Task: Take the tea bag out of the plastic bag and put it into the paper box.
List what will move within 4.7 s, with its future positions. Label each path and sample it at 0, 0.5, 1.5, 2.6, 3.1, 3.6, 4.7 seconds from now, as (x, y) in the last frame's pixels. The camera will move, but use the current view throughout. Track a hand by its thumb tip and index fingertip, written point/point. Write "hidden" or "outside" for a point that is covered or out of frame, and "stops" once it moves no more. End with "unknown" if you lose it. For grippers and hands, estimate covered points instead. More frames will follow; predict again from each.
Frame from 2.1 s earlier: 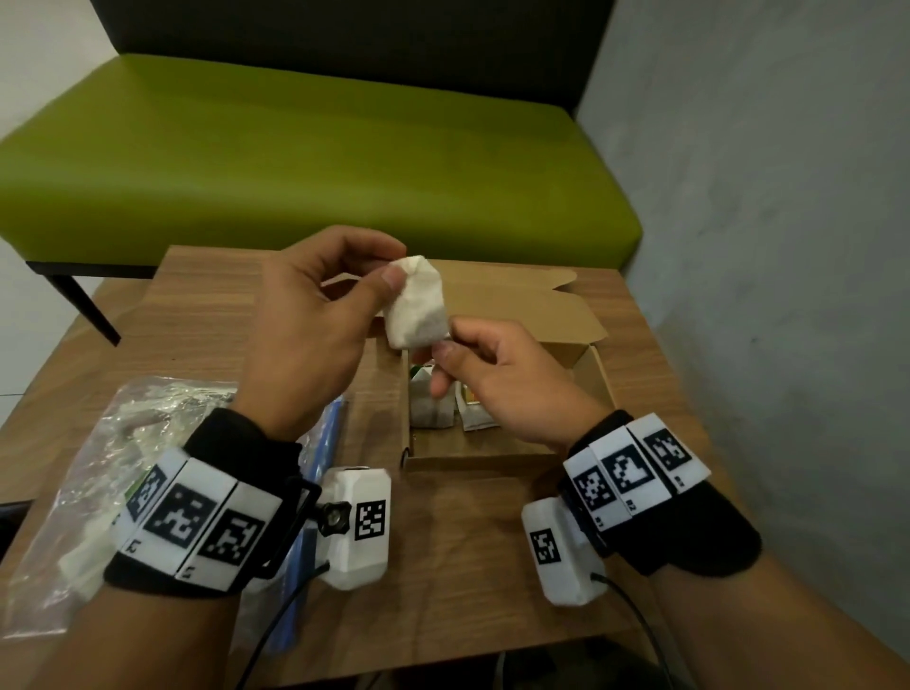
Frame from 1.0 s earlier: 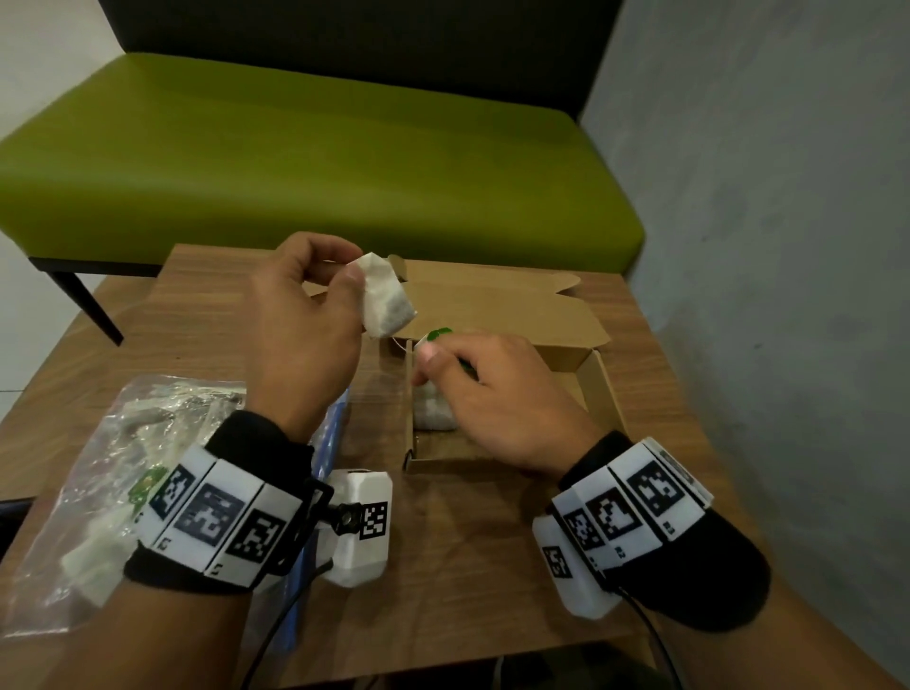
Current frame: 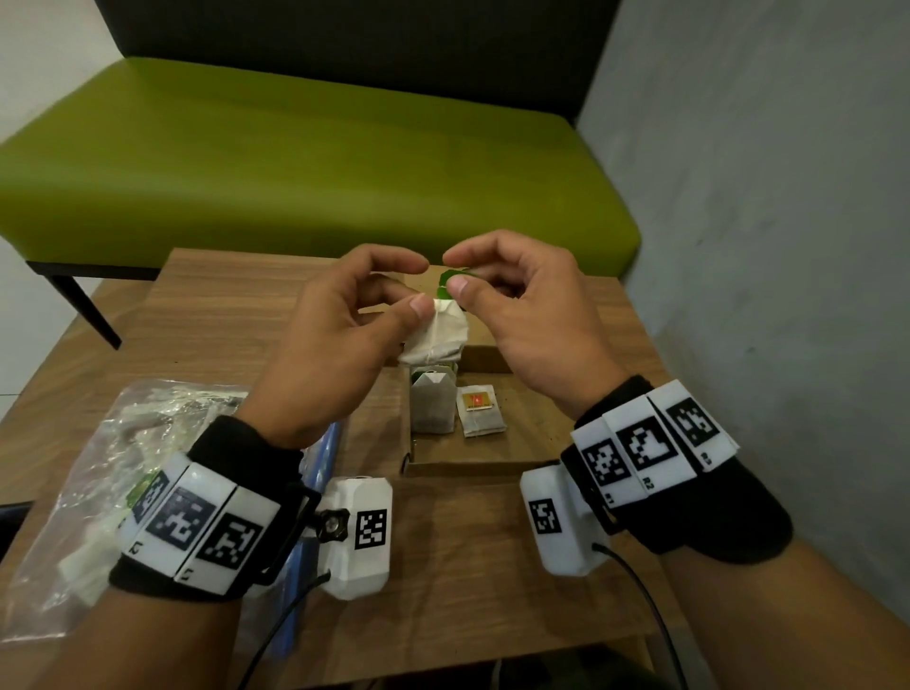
white tea bag with green tag: (437, 333) (424, 329) (428, 333) (450, 366) (445, 410) (433, 413) (429, 409)
left hand: (433, 299)/(429, 265) (430, 304)/(422, 266) (443, 302)/(426, 282) (450, 333)/(452, 322) (451, 365)/(425, 362) (425, 382)/(409, 379) (416, 384)/(402, 382)
right hand: (448, 278)/(446, 262) (448, 293)/(449, 286) (442, 308)/(449, 310) (461, 327)/(455, 320) (450, 383)/(447, 390) (440, 399)/(450, 390) (467, 412)/(484, 399)

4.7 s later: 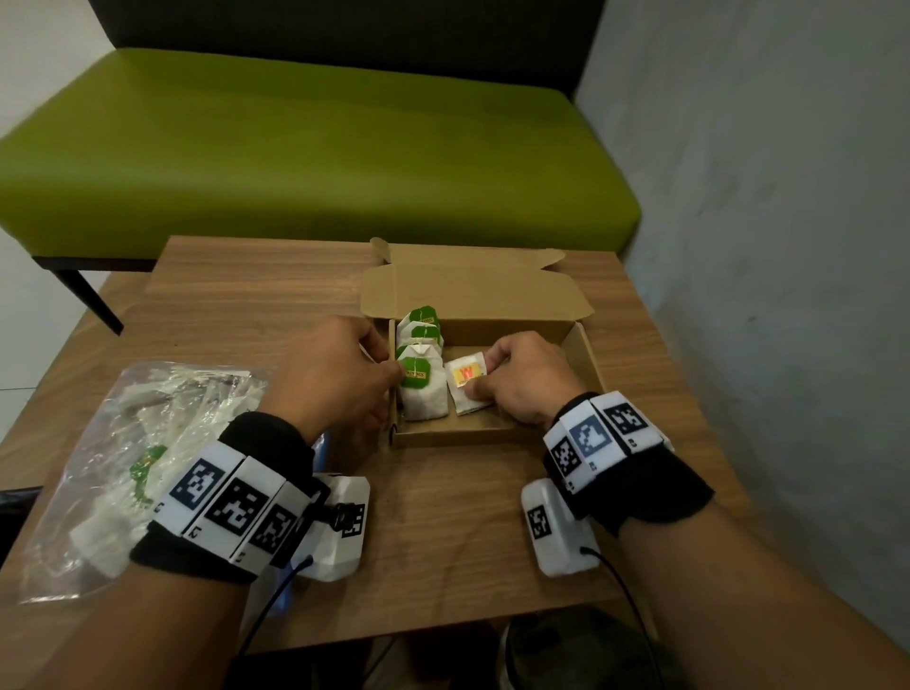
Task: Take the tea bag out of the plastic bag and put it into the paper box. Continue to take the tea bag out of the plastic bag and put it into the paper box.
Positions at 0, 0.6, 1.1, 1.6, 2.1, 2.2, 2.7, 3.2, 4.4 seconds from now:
white tea bag with green tag: (422, 384) (417, 381) (416, 381) (407, 369) stops
white tea bag with orange tag: (468, 383) (546, 331) (545, 328) (534, 319) (530, 314) stops
clear plastic zip bag: (145, 458) (145, 458) (145, 458) (145, 458) (145, 458) (145, 458) (192, 496) (185, 448) (210, 416)
left hand: (409, 359)/(395, 357) (403, 356)/(391, 355) (400, 354)/(388, 353) (394, 344)/(382, 343) (390, 331)/(375, 341) (374, 312)/(358, 331) (191, 337)/(154, 346) (133, 404)/(127, 407) (180, 385)/(145, 349)
right hand: (461, 387)/(478, 374) (558, 320)/(560, 319) (571, 316)/(566, 313) (552, 312)/(558, 301) (546, 300)/(560, 287) (539, 285)/(561, 265) (310, 485)/(312, 483) (262, 433)/(267, 402) (238, 424)/(237, 396)

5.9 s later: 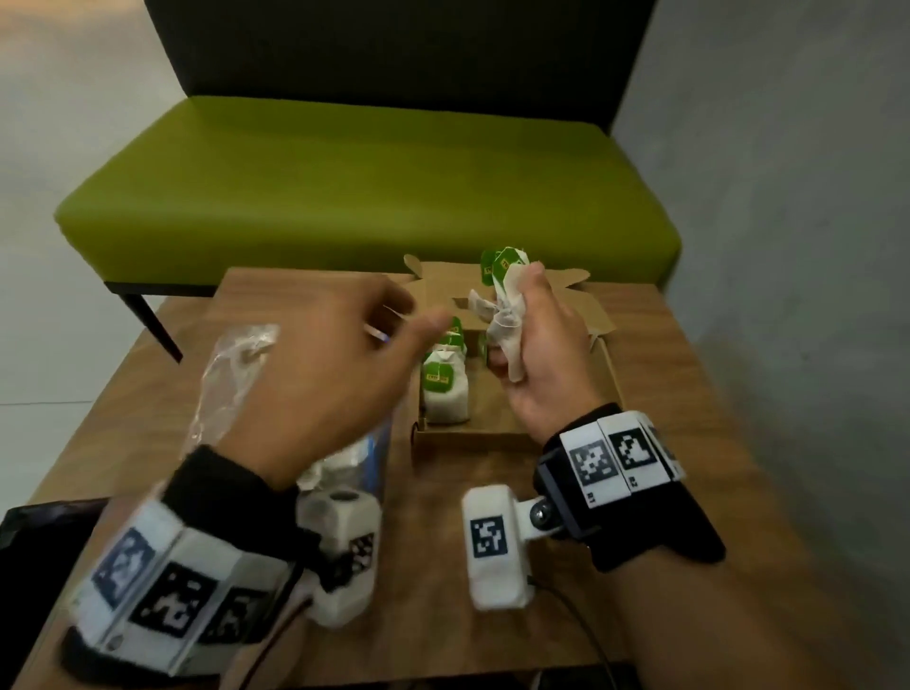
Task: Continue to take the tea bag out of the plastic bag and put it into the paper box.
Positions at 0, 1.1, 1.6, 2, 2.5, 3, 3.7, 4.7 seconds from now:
bunch of white tea bags: (505, 310) (532, 345) (542, 347) (573, 366) (547, 371) (547, 369) (518, 396) (556, 353)
white tea bag with green tag: hidden hidden (525, 314) (491, 294) (526, 318) (516, 308) (495, 281) (504, 347)
left hand: (444, 306)/(418, 302) (528, 297)/(524, 270) (525, 322)/(523, 326) (479, 283)/(483, 301) (523, 306)/(518, 321) (510, 291)/(523, 294) (481, 261)/(505, 259) (512, 352)/(519, 343)
right hand: (529, 265)/(493, 284) (548, 298)/(513, 308) (545, 301)/(512, 318) (562, 311)/(572, 325) (522, 325)/(514, 308) (515, 331)/(513, 321) (483, 360)/(480, 376) (521, 331)/(518, 328)

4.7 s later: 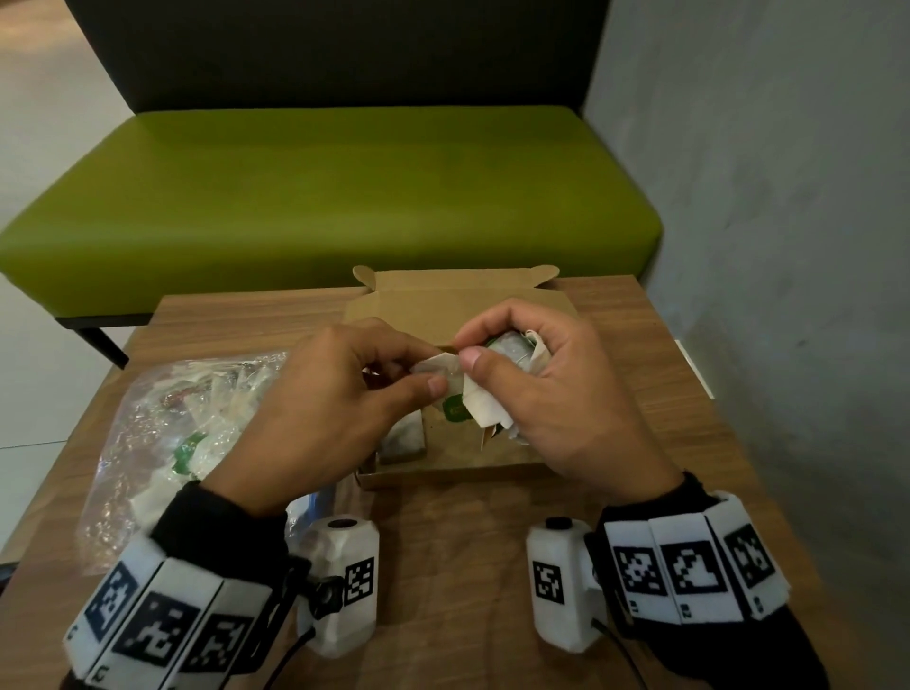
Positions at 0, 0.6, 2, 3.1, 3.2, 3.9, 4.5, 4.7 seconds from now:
bunch of white tea bags: (502, 377) (500, 379) (501, 381) (484, 419) (479, 419) (463, 466) (451, 479) (449, 481)
white tea bag with green tag: (441, 374) (439, 386) (446, 364) (456, 374) (446, 372) (391, 425) (394, 439) (395, 437)
left hand: (451, 379)/(459, 368) (457, 376)/(457, 402) (450, 342)/(456, 375) (462, 369)/(455, 349) (441, 369)/(429, 361) (397, 403)/(380, 401) (399, 410)/(383, 405) (397, 411)/(382, 402)
right hand: (460, 353)/(455, 352) (457, 355)/(452, 350) (459, 349)/(454, 357) (437, 379)/(419, 363) (436, 378)/(425, 374) (410, 439)/(408, 437) (395, 472)/(398, 463) (391, 475)/(393, 463)

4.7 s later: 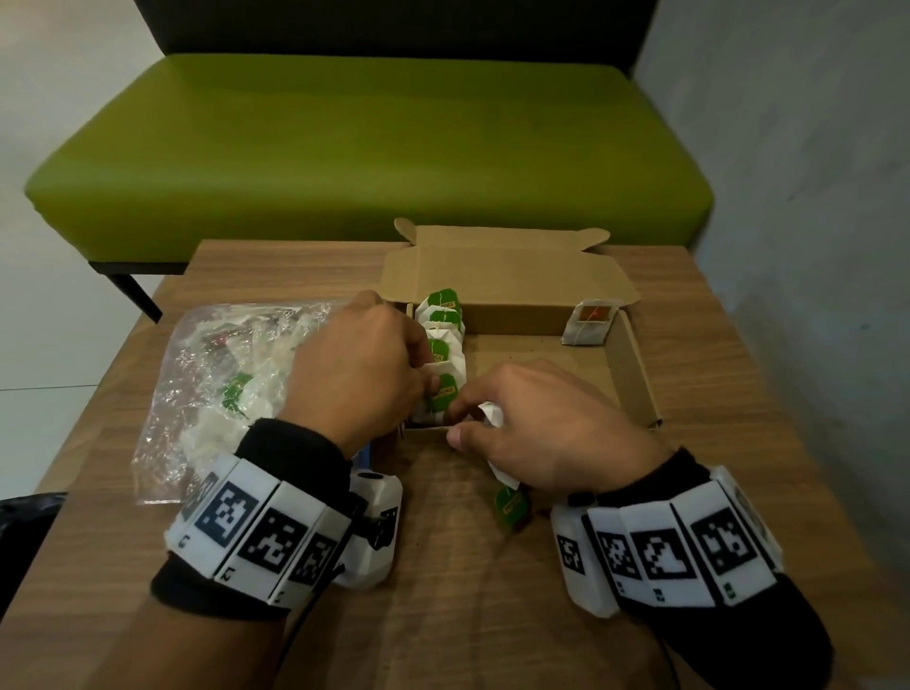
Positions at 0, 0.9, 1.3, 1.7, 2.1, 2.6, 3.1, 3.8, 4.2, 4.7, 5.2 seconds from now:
bunch of white tea bags: (496, 438) (552, 355) (583, 346) (568, 343) (561, 351) (553, 365) (524, 387) (556, 351) (566, 366) (554, 364) (579, 346)
white tea bag with green tag: hidden (536, 329) (478, 296) (515, 303) (502, 316) (485, 333) (440, 390) stops
white tea bag with orange tag: hidden hidden hidden hidden hidden hidden hidden hidden (533, 334) (511, 338) (538, 320)
left hand: (442, 366)/(427, 356) (531, 328)/(517, 303) (461, 277)/(464, 257) (482, 250)/(478, 252) (471, 214)/(503, 240) (489, 295)/(489, 284) (443, 372)/(444, 365) (568, 339)/(546, 330) (486, 299)/(499, 306) (443, 252)/(463, 259) (541, 351)/(563, 301)
right hand: (439, 428)/(437, 418) (548, 263)/(511, 295) (529, 306)/(543, 287) (518, 281)/(506, 307) (513, 292)/(500, 314) (497, 306)/(481, 331) (460, 385)/(466, 398) (568, 253)/(507, 296) (539, 288)/(530, 288) (515, 348)/(502, 306) (548, 287)/(531, 281)

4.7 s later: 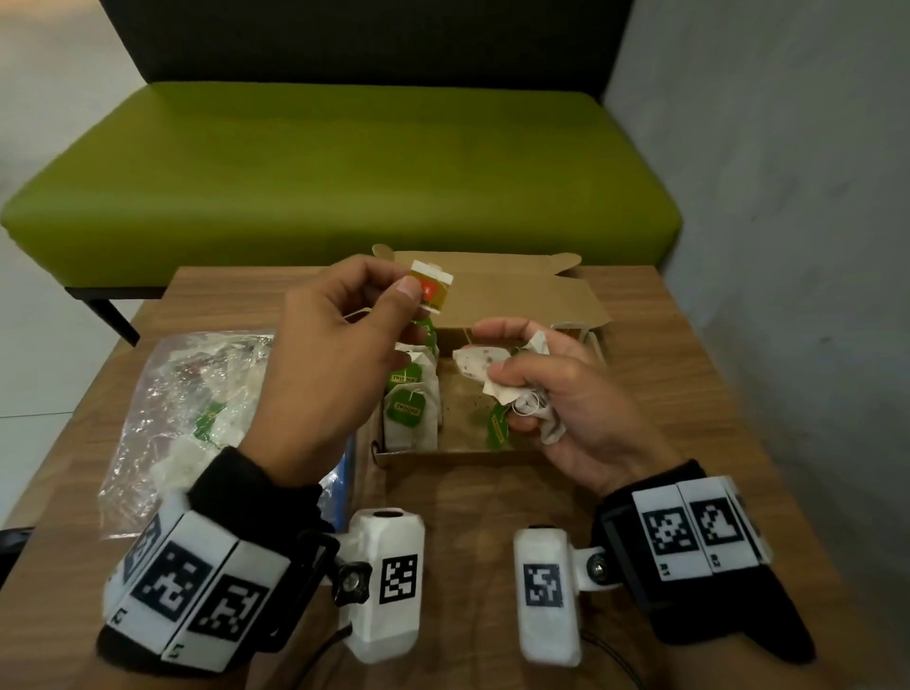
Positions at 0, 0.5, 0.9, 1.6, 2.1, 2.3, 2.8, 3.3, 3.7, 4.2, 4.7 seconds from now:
bunch of white tea bags: (523, 387) (543, 370) (575, 376) (525, 396) (507, 413) (515, 414) (559, 379) (568, 368) (561, 355) (599, 372) (607, 342)
white tea bag with orange tag: (479, 363) (503, 346) (455, 304) (452, 315) (458, 282) (458, 275) (488, 342) (482, 356) (489, 349) (543, 355) (561, 345)
left hand: (410, 282)/(429, 289) (506, 376)/(525, 327) (450, 288)/(465, 303) (450, 291)/(452, 297) (429, 244)/(437, 268) (425, 240)/(438, 262) (489, 298)/(475, 312) (475, 321)/(472, 326) (499, 319)/(488, 311) (531, 444)/(512, 397) (498, 443)/(498, 430)
right hand: (485, 372)/(471, 332) (514, 313)/(497, 307) (534, 305)/(516, 308) (470, 339)/(456, 381) (456, 344)/(457, 405) (470, 340)/(472, 394) (513, 316)/(490, 315) (508, 326)/(501, 320) (505, 321)/(518, 314) (551, 339)/(558, 357) (581, 330)/(581, 332)

